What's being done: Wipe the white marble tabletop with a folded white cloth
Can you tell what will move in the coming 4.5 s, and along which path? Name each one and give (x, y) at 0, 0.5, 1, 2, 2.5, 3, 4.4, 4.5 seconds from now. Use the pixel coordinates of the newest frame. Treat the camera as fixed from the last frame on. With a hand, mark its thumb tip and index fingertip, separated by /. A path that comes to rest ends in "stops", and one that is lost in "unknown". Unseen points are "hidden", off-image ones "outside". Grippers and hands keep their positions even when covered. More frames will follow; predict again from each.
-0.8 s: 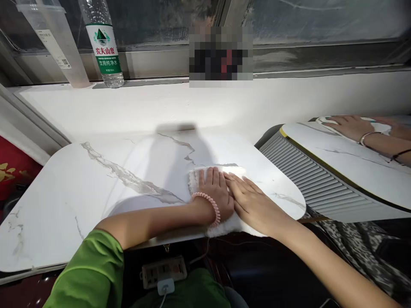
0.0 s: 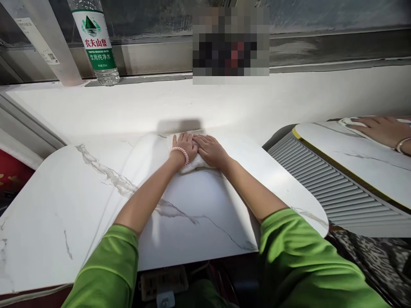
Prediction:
folded white cloth: (192, 153) (249, 200) (245, 169) (214, 166) (206, 205) (184, 149) (166, 174) (163, 161)
left hand: (194, 144)/(190, 134) (257, 190)/(241, 169) (250, 163)/(239, 150) (220, 158)/(215, 147) (212, 196)/(206, 176) (184, 142)/(184, 134) (166, 166)/(166, 154) (161, 155)/(161, 145)
right hand: (198, 147)/(190, 138) (260, 195)/(244, 176) (254, 166)/(239, 155) (223, 164)/(215, 151) (215, 200)/(204, 179) (189, 144)/(184, 137) (170, 169)/(165, 158) (165, 158)/(161, 150)

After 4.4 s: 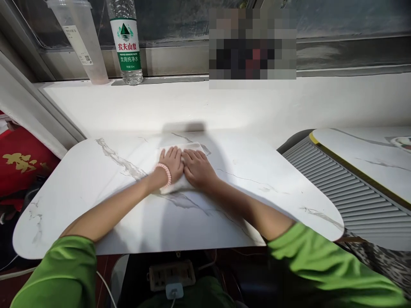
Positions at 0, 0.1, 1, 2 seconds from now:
folded white cloth: (180, 169) (177, 157) (167, 211) (144, 150)
left hand: (181, 161)/(180, 150) (176, 151)/(176, 142) (165, 203)/(165, 183) (141, 144)/(142, 137)
right hand: (185, 165)/(180, 155) (181, 154)/(176, 146) (167, 207)/(164, 194) (144, 146)/(144, 138)

